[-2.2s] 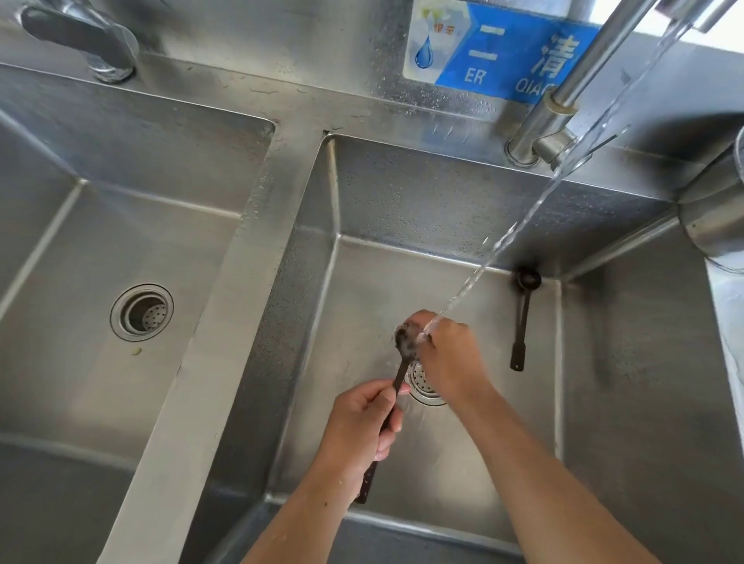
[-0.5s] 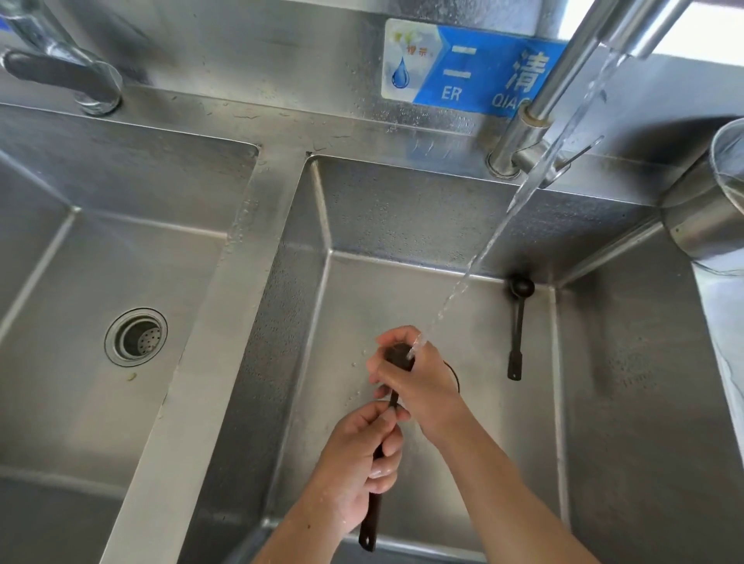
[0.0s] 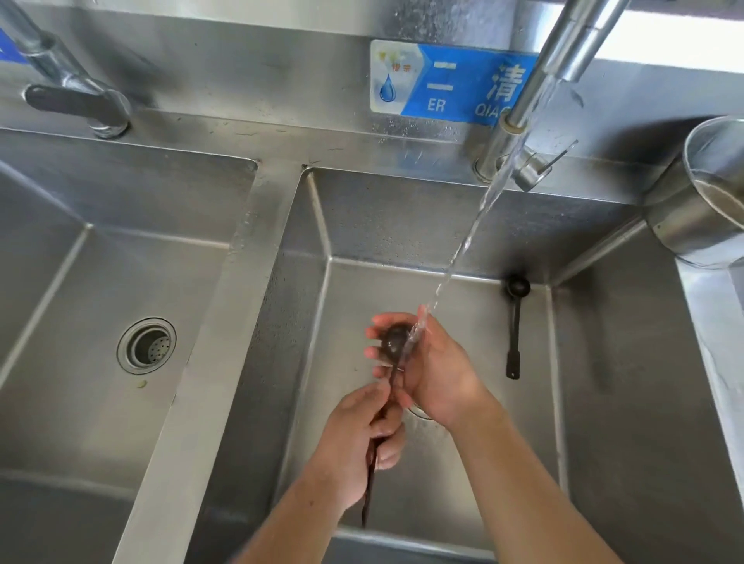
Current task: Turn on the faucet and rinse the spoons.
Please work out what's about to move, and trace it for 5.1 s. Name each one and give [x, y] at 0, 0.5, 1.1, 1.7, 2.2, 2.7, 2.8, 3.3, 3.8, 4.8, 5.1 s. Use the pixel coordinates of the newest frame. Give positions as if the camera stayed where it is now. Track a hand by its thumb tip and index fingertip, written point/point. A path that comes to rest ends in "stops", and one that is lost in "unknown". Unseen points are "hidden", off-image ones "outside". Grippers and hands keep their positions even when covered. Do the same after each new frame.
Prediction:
dark brown long-handled spoon: [380, 421] [403, 383] [422, 334] [415, 334] [422, 336] [423, 305] [425, 295] [425, 289] [418, 293] [498, 307] [497, 336]
left hand: [391, 381]/[406, 408] [411, 340]/[433, 364] [421, 354]/[431, 384] [423, 289]/[439, 317] [415, 373]/[428, 401] [417, 320]/[438, 326] [417, 312]/[439, 320] [419, 306]/[438, 316] [415, 312]/[428, 322] [472, 330]/[485, 345] [485, 338]/[497, 359]
right hand: [418, 306]/[376, 324] [423, 291]/[398, 276] [444, 248]/[422, 229] [442, 245]/[420, 229] [446, 244]/[425, 231] [446, 245]/[422, 221] [446, 238]/[424, 216] [451, 239]/[426, 216] [442, 252]/[418, 228] [508, 281]/[510, 248] [492, 323]/[485, 324]

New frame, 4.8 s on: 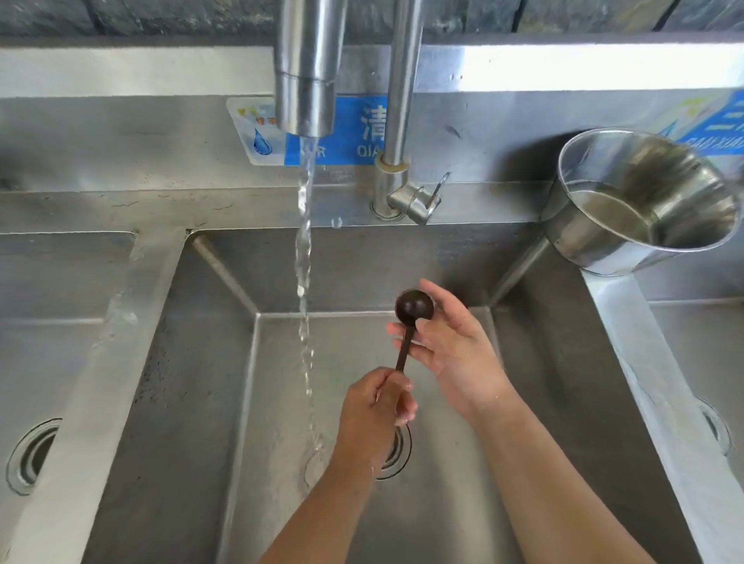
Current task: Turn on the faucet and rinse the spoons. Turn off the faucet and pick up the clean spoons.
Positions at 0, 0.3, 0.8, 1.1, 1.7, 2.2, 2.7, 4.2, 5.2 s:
dark brown long-handled spoon: [402, 358] [418, 384] [431, 373] [431, 364] [429, 361] stops
left hand: [398, 378]/[412, 393] [418, 381]/[433, 404] [428, 407]/[429, 419] [428, 398]/[438, 405] [427, 395]/[427, 399] [420, 392]/[419, 398] [414, 381]/[401, 388] [384, 256]/[353, 216] [382, 264]/[352, 219]
right hand: [418, 322]/[417, 286] [425, 363]/[418, 365] [434, 350]/[432, 357] [428, 345]/[429, 350] [429, 342]/[434, 356] [428, 338]/[433, 345] [430, 322]/[431, 329] [410, 199]/[419, 208] [408, 203]/[428, 211]

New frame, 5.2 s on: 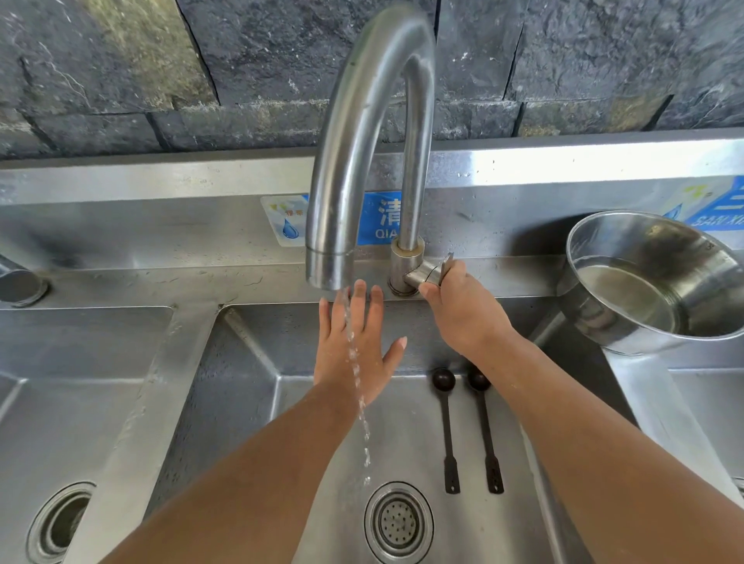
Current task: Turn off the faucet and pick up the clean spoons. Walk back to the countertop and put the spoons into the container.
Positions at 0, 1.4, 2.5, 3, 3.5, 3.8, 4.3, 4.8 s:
dark brown long-handled spoon: [448, 430] [448, 430] [438, 443] [398, 484] outside hidden hidden hidden
dark brown long-handled spoon: [485, 428] [485, 428] [475, 443] [463, 470] outside hidden hidden hidden
left hand: [399, 336]/[370, 292] [406, 377]/[398, 357] [437, 431]/[435, 443] [401, 467]/[398, 472] outside unknown
right hand: [423, 281]/[443, 287] [484, 376]/[493, 361] [476, 436]/[481, 449] [464, 472]/[468, 481] outside unknown

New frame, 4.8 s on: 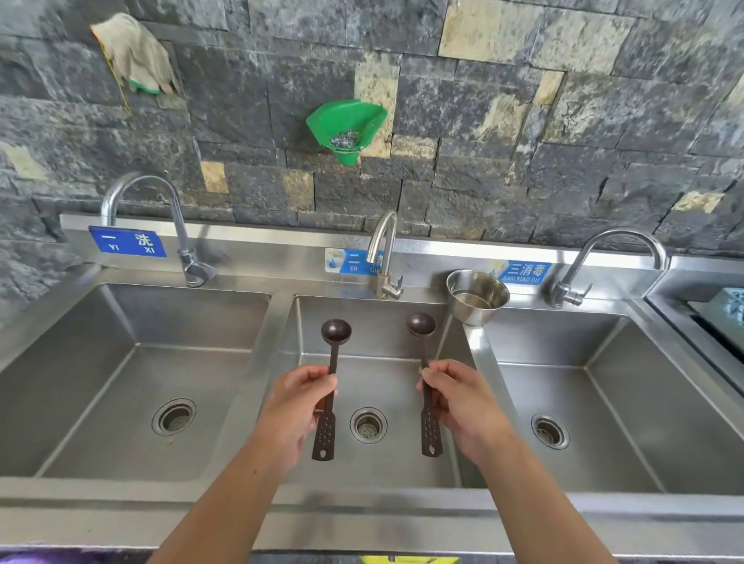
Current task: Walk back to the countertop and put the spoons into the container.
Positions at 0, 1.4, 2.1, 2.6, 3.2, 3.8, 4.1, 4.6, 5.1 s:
dark brown long-handled spoon: [330, 387] [627, 467] hidden hidden hidden hidden hidden hidden hidden
dark brown long-handled spoon: [427, 384] outside hidden hidden hidden hidden hidden hidden hidden
left hand: [335, 379]/[337, 379] [643, 477]/[642, 471] unknown
right hand: [421, 373]/[422, 377] outside unknown

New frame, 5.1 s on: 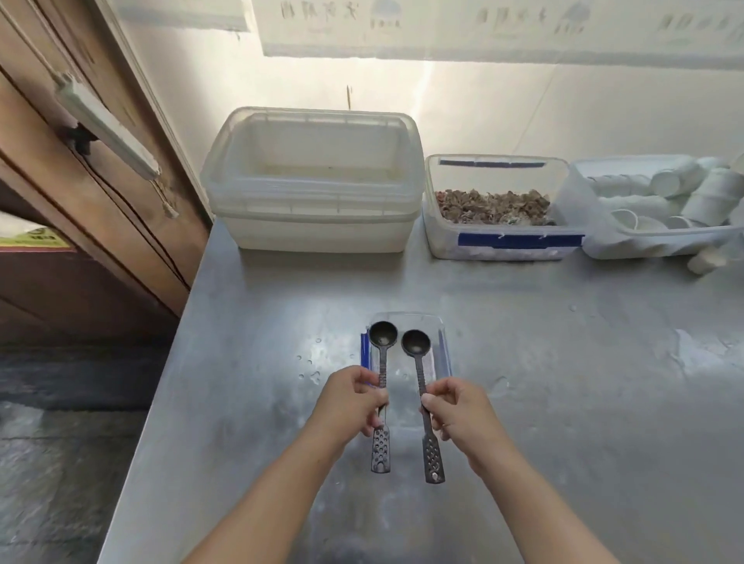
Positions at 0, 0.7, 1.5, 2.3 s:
dark brown long-handled spoon: [382, 395] [399, 380] stops
dark brown long-handled spoon: [424, 404] [428, 384] [424, 380] [424, 379]
left hand: [382, 396]/[378, 386] [396, 378]/[394, 381] [385, 378]/[391, 382] [389, 376]/[392, 375]
right hand: [424, 401]/[424, 400] [433, 379]/[432, 385] [433, 374]/[433, 381] [436, 374]/[434, 375]

